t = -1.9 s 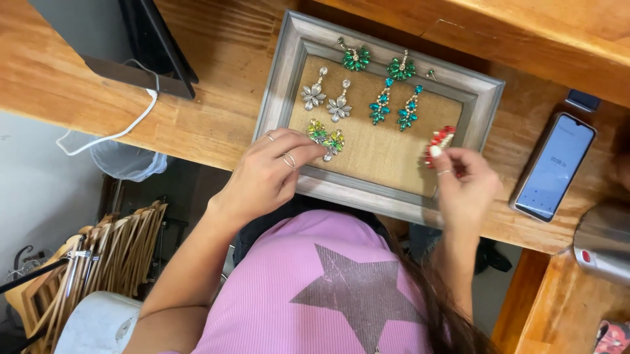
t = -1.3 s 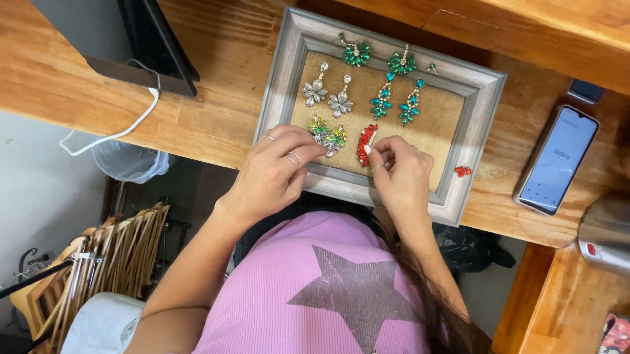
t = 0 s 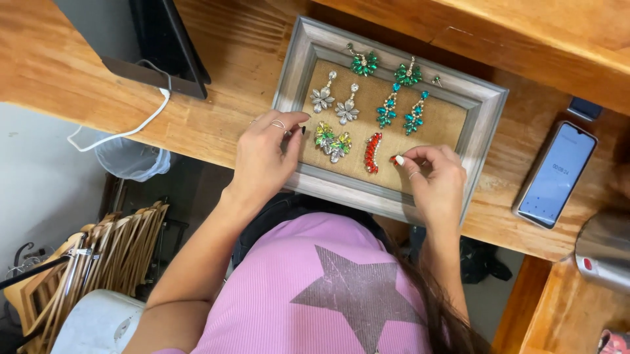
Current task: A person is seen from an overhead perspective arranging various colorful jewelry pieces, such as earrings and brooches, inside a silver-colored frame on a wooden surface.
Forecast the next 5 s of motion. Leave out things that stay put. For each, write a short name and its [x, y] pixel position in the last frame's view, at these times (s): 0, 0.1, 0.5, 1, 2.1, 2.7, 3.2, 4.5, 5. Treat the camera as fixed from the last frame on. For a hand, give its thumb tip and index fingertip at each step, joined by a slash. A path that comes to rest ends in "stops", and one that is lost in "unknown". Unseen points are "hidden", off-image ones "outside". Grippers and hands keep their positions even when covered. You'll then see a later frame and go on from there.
green fan earring: [363, 63] [363, 63] [363, 63] [368, 67] [437, 163] [440, 174] [432, 174] [421, 177] [421, 177]
green fan earring: [408, 74] [408, 74] [408, 74] [408, 74] [408, 74] [408, 74] [408, 74] hidden [420, 95]
left hand: [296, 130]/[307, 120] [301, 130]/[315, 121] [357, 53]/[352, 43] [332, 62]/[355, 51] [425, 156]/[435, 162] [435, 143]/[473, 141] [428, 140]/[442, 147] [395, 69]/[398, 61] [413, 79]/[419, 78]
right hand: [401, 159]/[406, 157] [398, 158]/[403, 156] [421, 175]/[426, 167] [426, 187]/[427, 183] [407, 179]/[418, 148] [438, 179]/[444, 168] [431, 181]/[436, 168] [457, 90]/[448, 80] [454, 89]/[448, 82]

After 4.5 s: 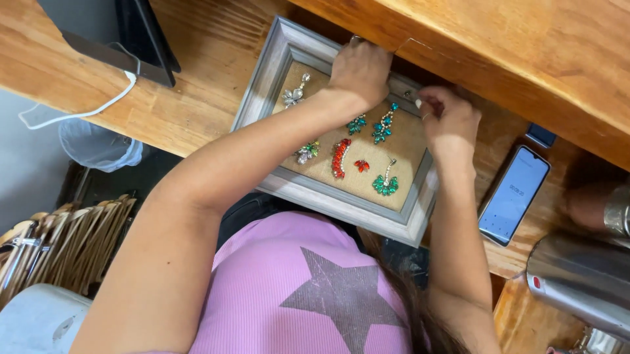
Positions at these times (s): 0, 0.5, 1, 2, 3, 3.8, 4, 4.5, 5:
green fan earring: hidden [388, 105] [411, 143] [407, 149] stops
silver flower earring: [293, 96] [293, 96] [293, 96] [293, 96] [287, 92] [273, 93] stops
silver flower earring: [324, 110] [324, 110] [324, 110] [324, 110] [324, 110] [324, 110] [326, 116] [266, 138] [248, 147]
left hand: [370, 80]/[374, 73] [382, 89]/[389, 89] [413, 132]/[419, 129] [283, 145]/[287, 138] [277, 76]/[292, 70] [328, 105]/[332, 76] [321, 112]/[328, 90] [273, 119]/[275, 113] [259, 148]/[259, 126]
right hand: [426, 106]/[419, 96] [424, 105]/[419, 98] [429, 125]/[426, 116] [385, 170]/[387, 171] [368, 170]/[369, 173] [370, 170]/[371, 172] [371, 169]/[371, 174] [363, 169]/[366, 173] [362, 169]/[364, 172]

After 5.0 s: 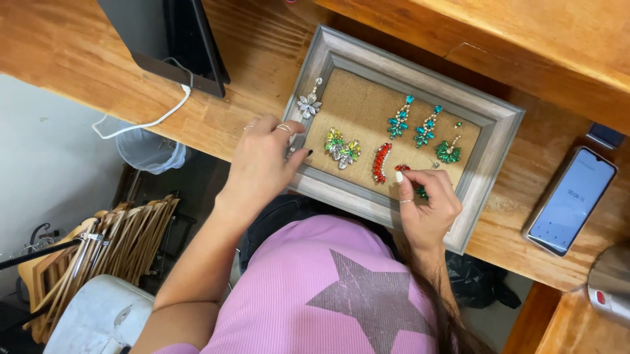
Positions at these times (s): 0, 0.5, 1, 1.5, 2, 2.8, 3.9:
long curved red earring: [380, 163] [380, 163] [380, 163] [380, 163] [380, 163] [381, 161] [355, 139]
small red earring: [402, 168] [402, 168] [402, 168] [402, 168] [401, 168] hidden [392, 209]
green fan earring: [422, 192] [422, 192] [422, 192] [422, 192] [422, 192] [422, 192] [436, 205]
silver flower earring: [290, 151] [286, 158] [281, 165] stops
yellow-green crystal earring: [334, 142] [329, 141] [308, 141] [311, 172] [318, 185] hidden [314, 182]
yellow-green crystal earring: [348, 153] [349, 153] [339, 173] [338, 194] [347, 192] stops
left hand: [299, 152]/[300, 130] [333, 150]/[339, 136] [303, 140]/[315, 125] [309, 171]/[316, 163] [321, 182]/[324, 179] [368, 175]/[381, 174] [349, 149]/[365, 114]
right hand: [402, 172]/[404, 176] [345, 160]/[356, 130] [343, 172]/[337, 164] [334, 188]/[336, 183] [408, 158]/[410, 154] [386, 214]/[383, 210] [443, 199]/[456, 202]

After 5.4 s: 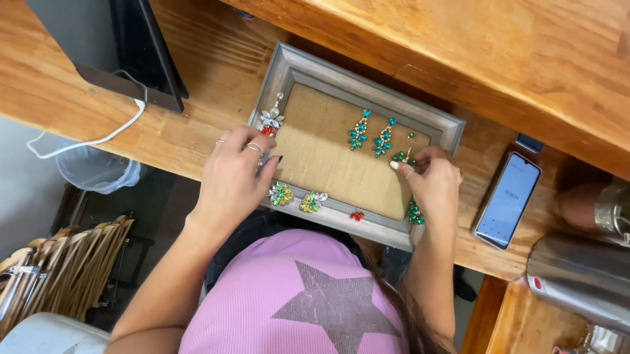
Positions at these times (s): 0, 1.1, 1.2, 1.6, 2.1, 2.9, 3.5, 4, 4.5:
green fan earring: [404, 159] hidden hidden [426, 167] [426, 167] [426, 167] [431, 168] stops
teal drop earring: [358, 132] [360, 129] [361, 113] [344, 85] [341, 84] [336, 80] stops
teal drop earring: [383, 140] [383, 140] [382, 140] [385, 110] [396, 106] stops
small green stud: [411, 136] [411, 136] [411, 136] [411, 136] [411, 136] [434, 124] [440, 124] stops
left hand: [272, 159]/[271, 146] [365, 109]/[369, 109] [359, 90]/[362, 90] [320, 75]/[337, 74] [328, 76]/[323, 72] [313, 176]/[315, 168] [283, 179]/[287, 167] [282, 174]/[283, 142] [287, 174]/[287, 151]
right hand: [398, 165]/[415, 159] [395, 127]/[399, 115] [385, 128]/[390, 112] [401, 101]/[405, 101] [418, 103]/[427, 104] [438, 126]/[435, 120] [422, 169]/[433, 149] [406, 220]/[410, 194] [404, 221]/[411, 202]

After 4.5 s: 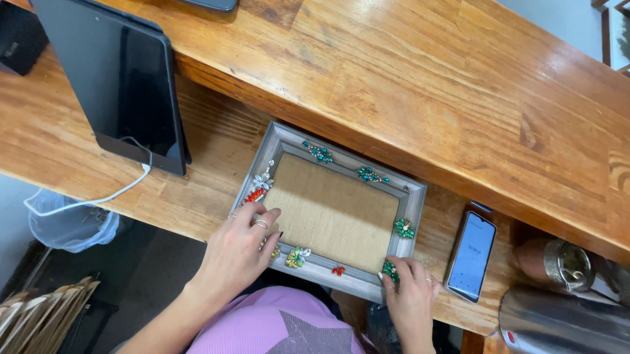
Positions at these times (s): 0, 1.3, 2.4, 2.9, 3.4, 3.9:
green fan earring: [391, 270] [391, 270] hidden [384, 272] [338, 232] [331, 243]
yellow-green crystal earring: [297, 257] [299, 228] [293, 221] stops
left hand: [275, 234]/[275, 214] [298, 235]/[299, 221] [292, 237]/[291, 205] [260, 226]/[260, 207] [257, 224]/[255, 203] [259, 217]/[246, 198]
right hand: [383, 278]/[388, 259] [340, 278]/[341, 277] [355, 248]/[357, 240] [382, 280]/[391, 271] [335, 238]/[340, 213] [337, 252]/[354, 226]

